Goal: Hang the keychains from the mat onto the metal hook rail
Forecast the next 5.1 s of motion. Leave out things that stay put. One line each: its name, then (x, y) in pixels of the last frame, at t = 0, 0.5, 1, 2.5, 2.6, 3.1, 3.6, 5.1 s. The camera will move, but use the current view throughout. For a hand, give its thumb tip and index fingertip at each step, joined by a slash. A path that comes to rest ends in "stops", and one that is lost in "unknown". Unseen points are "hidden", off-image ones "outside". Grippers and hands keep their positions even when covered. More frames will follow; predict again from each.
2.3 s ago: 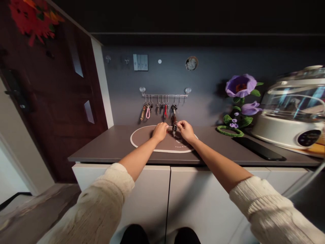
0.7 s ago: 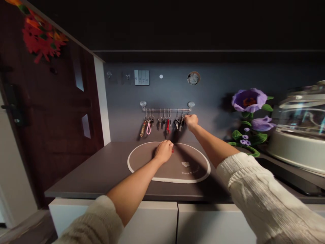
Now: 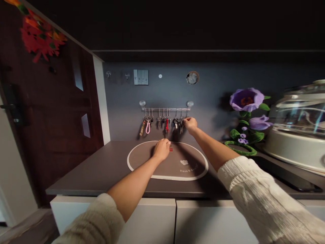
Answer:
keychain with red tag: (171, 148) (171, 148) (167, 150) (169, 147) (169, 147) (169, 148) (170, 146) (187, 120)
left hand: (169, 142)/(170, 145) (162, 140)/(164, 142) (159, 146)/(166, 141) (168, 144)/(171, 145) (168, 143)/(171, 144) (169, 143)/(172, 142) (169, 141)/(171, 138) (170, 150)/(169, 152)
right hand: (184, 120)/(182, 121) (180, 137)/(179, 135) (174, 147)/(172, 147) (171, 146)/(170, 144) (171, 145)/(170, 145) (171, 145)/(171, 146) (172, 144)/(172, 146) (190, 117)/(190, 117)

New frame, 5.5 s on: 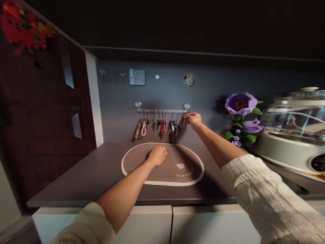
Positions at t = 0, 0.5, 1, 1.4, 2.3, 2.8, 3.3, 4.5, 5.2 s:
keychain with pink loop: (144, 128) (144, 128) (144, 128) (144, 128) (144, 128) (144, 128) (144, 129) (145, 118) (153, 136)
keychain with brown leather strap: (172, 130) (172, 130) (172, 130) (172, 130) (172, 130) (172, 130) (172, 130) (175, 124) (181, 145)
keychain with black-headed keys: (178, 127) (178, 127) (178, 127) (178, 127) (178, 127) (178, 127) (178, 127) (178, 116) hidden
keychain with red tag: (184, 121) (185, 124) (184, 123) (182, 126) (182, 126) (182, 126) (183, 125) (183, 112) (172, 135)
left hand: (166, 152)/(166, 155) (166, 152)/(165, 155) (166, 152)/(165, 155) (165, 150)/(167, 149) (153, 171)/(143, 140) (147, 144)/(135, 127) (149, 124)/(141, 122) (155, 115)/(149, 115) (164, 139)/(158, 129)
right hand: (185, 116)/(186, 116) (185, 118)/(186, 117) (184, 120)/(185, 119) (182, 129)/(182, 126) (171, 165)/(180, 139) (178, 142)/(183, 132) (179, 125)/(186, 123) (177, 109)/(181, 110) (167, 140)/(170, 137)

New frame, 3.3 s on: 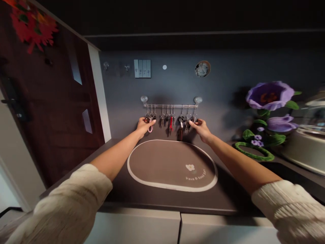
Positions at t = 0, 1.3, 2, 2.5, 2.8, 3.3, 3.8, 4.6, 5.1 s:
keychain with pink loop: (151, 126) (152, 114) (161, 134) (164, 154) (165, 153) (162, 154) (158, 153) (153, 161) (153, 161)
keychain with red strap: (171, 123) (171, 123) (171, 123) (171, 123) (171, 122) (171, 115) (173, 149) hidden hidden
keychain with brown leather strap: (181, 126) (185, 120) (191, 145) (190, 155) stops
keychain with black-headed keys: (187, 124) (188, 112) hidden hidden hidden hidden hidden hidden hidden
keychain with red tag: (193, 121) (194, 107) (181, 133) (176, 149) (176, 149) (176, 149) (176, 149) (176, 149) hidden
left hand: (155, 121)/(147, 118) (162, 110)/(156, 111) (172, 137)/(165, 126) (169, 161)/(170, 146) (169, 161)/(168, 148) (167, 160)/(160, 152) (162, 156)/(160, 146) (140, 137)/(141, 158) (149, 136)/(147, 153)
right hand: (189, 121)/(197, 119) (187, 104)/(192, 105) (175, 138)/(178, 135) (170, 124)/(175, 122) (170, 120)/(170, 120) (170, 114)/(170, 114) (174, 146)/(172, 141) (195, 140)/(195, 162) (181, 138)/(178, 158)

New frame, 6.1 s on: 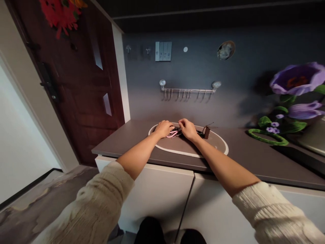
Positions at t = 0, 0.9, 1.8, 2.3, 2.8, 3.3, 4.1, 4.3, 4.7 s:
keychain with gold-brown strap: hidden hidden hidden hidden hidden hidden (173, 118) (168, 113) (163, 105)
left hand: (174, 127)/(174, 127) (169, 123)/(170, 125) (167, 115)/(169, 118) (168, 116)/(169, 118) (170, 118)/(172, 119) (175, 119)/(175, 121) (171, 114)/(171, 117) (161, 111)/(163, 112) (158, 112)/(160, 113)
right hand: (180, 122)/(177, 123) (177, 124)/(175, 124) (175, 122)/(174, 122) (176, 122)/(175, 122) (178, 118)/(177, 120) (179, 118)/(176, 119) (177, 113)/(178, 116) (174, 103)/(175, 107) (169, 96)/(169, 99)

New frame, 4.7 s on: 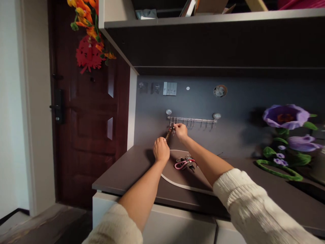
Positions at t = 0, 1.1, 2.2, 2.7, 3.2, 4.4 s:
keychain with pink loop: (180, 165) (180, 165) (188, 162) stops
left hand: (164, 139)/(166, 140) (168, 141)/(168, 143) (187, 162)/(186, 162) (185, 160)/(183, 162) (178, 155)/(180, 156) (183, 151)/(183, 152)
right hand: (174, 124)/(173, 127) (175, 128)/(173, 129) (193, 158)/(189, 156) (193, 158)/(188, 156) (193, 156)/(189, 154) (192, 150)/(190, 151)

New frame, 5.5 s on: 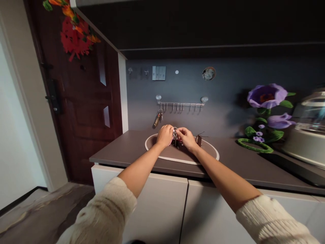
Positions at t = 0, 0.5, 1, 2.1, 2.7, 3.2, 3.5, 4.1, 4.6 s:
keychain with pink loop: (174, 136) (171, 137) (166, 124) (162, 115) (164, 116) (163, 116) (162, 119) stops
left hand: (172, 128)/(173, 130) (170, 126)/(171, 128) (161, 121)/(163, 123) (161, 123)/(162, 125) (161, 123)/(162, 126) (161, 124)/(162, 126) (163, 126)/(164, 127) (172, 136)/(173, 138) (174, 141)/(173, 143)
right hand: (176, 130)/(177, 132) (174, 127)/(175, 130) (170, 115)/(171, 116) (167, 108)/(166, 110) (168, 110)/(167, 109) (168, 110)/(167, 110) (173, 114)/(172, 115) (181, 138)/(179, 138) (181, 139)/(178, 139)

